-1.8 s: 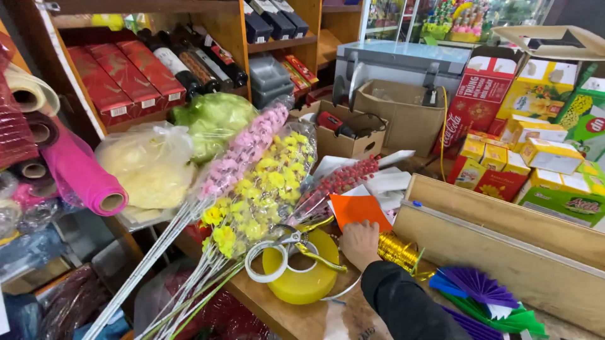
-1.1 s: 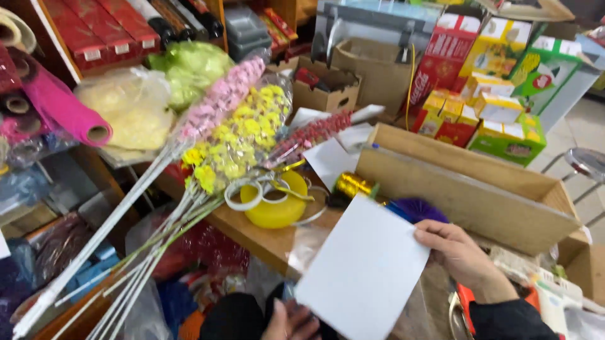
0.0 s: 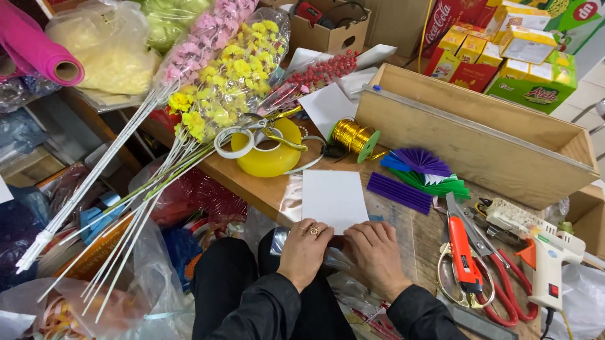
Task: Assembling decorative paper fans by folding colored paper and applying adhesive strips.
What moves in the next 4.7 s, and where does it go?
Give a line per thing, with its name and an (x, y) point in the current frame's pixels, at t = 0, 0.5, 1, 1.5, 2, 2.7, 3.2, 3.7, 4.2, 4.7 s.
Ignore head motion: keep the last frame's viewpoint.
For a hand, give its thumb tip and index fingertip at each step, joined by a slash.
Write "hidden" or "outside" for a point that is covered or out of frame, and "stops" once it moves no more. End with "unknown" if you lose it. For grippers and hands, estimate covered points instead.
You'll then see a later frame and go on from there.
orange paper sheet with white back: (334, 201) (336, 202) (336, 202) (336, 202) (339, 202) (334, 202) (338, 200) (348, 194) (348, 194) (338, 203)
left hand: (326, 238)/(331, 232) (337, 237)/(330, 237) (331, 233)/(322, 233) (327, 229)/(321, 233) (341, 258)/(334, 229) (335, 250)/(327, 229) (330, 246)/(324, 227) (326, 240)/(318, 212) (353, 246)/(345, 220) (327, 250)/(330, 228)
right hand: (340, 243)/(346, 232) (350, 236)/(350, 235) (349, 231)/(354, 231) (333, 260)/(333, 230) (333, 258)/(333, 228) (376, 254)/(379, 233) (350, 249)/(348, 228) (349, 244)/(352, 225) (376, 242)/(375, 226) (375, 257)/(382, 241)

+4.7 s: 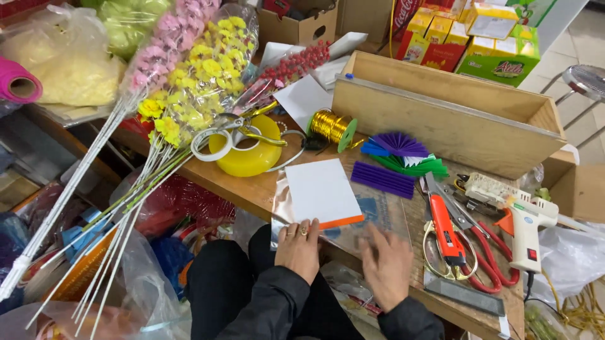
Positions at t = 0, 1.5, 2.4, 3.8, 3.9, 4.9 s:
left hand: (316, 242)/(316, 220) (321, 219)/(319, 220) (309, 215)/(305, 214) (305, 213)/(302, 216) (306, 214)/(302, 216) (313, 213)/(301, 215)
right hand: (361, 243)/(367, 226) (335, 220)/(339, 220) (331, 217)/(335, 214) (336, 215)/(340, 214) (330, 221)/(327, 214) (322, 231)/(318, 216)

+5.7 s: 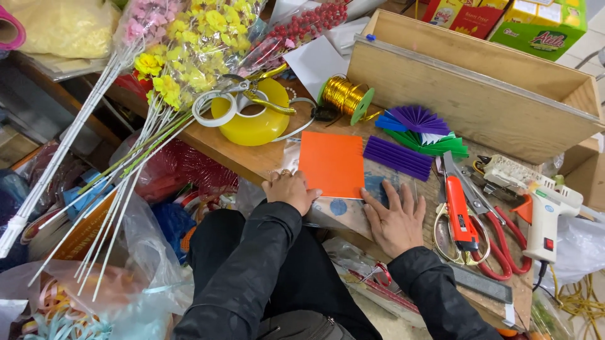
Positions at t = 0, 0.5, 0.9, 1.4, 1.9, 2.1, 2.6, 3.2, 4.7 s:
orange paper sheet with white back: (332, 165) (332, 166) (337, 165) (337, 165) (340, 166) (340, 166) (340, 166) (341, 168) (334, 178)
left hand: (315, 192)/(303, 189) (297, 189)/(283, 190) (323, 187)/(317, 173) (348, 205)/(354, 191) (351, 207)/(357, 191) (351, 210)/(355, 195) (351, 215)/(352, 198) (354, 228)/(354, 197) (304, 215)/(307, 205)
right hand: (368, 207)/(362, 190) (368, 208)/(362, 190) (371, 203)/(370, 182) (368, 190)/(367, 187) (367, 194)/(369, 193) (367, 195)/(369, 194) (369, 199)/(362, 191) (374, 213)/(375, 194) (378, 227)/(372, 216)

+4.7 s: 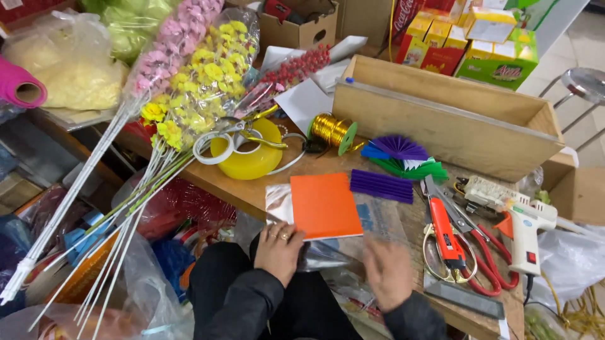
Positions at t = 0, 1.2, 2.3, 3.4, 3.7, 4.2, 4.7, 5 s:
orange paper sheet with white back: (325, 206) (319, 199) (319, 190) stops
left hand: (299, 243)/(302, 233) (308, 242)/(321, 206) (320, 220)/(319, 220) (314, 208)/(308, 207) (315, 208)/(308, 207) (315, 210)/(307, 209) (310, 211)/(302, 210) (297, 213)/(292, 212)
right hand: (369, 251)/(363, 240) (340, 232)/(335, 205) (337, 216)/(335, 213) (335, 206)/(338, 206) (338, 209)/(340, 205) (318, 224)/(320, 208) (358, 221)/(355, 208) (358, 220)/(355, 208)

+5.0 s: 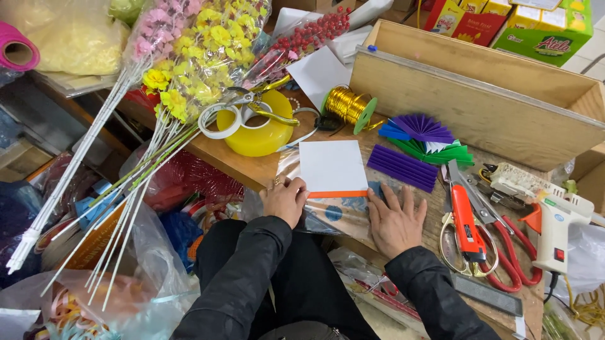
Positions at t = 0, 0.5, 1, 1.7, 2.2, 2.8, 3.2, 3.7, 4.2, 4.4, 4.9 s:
orange paper sheet with white back: (334, 169) (335, 170) (332, 168) (330, 145) (328, 178) stops
left hand: (306, 193)/(300, 192) (304, 193)/(300, 191) (303, 194)/(298, 194) (317, 194)/(295, 160) (319, 209)/(325, 201) (321, 192)/(321, 191) (319, 194)/(320, 192) (320, 194)/(319, 194) stops
right hand: (371, 205)/(369, 191) (331, 207)/(337, 188) (374, 206)/(379, 195) (348, 179)/(347, 176) (348, 205)/(342, 206) (344, 193)/(348, 190) (345, 194)/(347, 192) (347, 196)/(350, 194) (348, 195)/(348, 194) (345, 205)/(342, 194) (341, 213)/(339, 197)

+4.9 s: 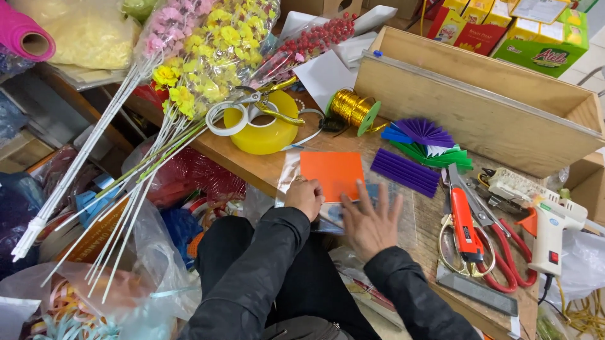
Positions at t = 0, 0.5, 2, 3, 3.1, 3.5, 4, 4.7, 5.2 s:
left hand: (321, 197)/(319, 196) (322, 198)/(319, 196) (348, 190)/(344, 190) (351, 192)/(343, 190) (353, 192)/(343, 191) (358, 200)/(345, 190) (312, 196)/(298, 188) stops
right hand: (344, 212)/(343, 196) (371, 210)/(371, 190) (366, 197)/(367, 198) (360, 196)/(369, 195) (365, 197)/(371, 196) (365, 197)/(371, 198) (364, 198)/(371, 197) (329, 190)/(342, 170) (375, 202)/(384, 180)

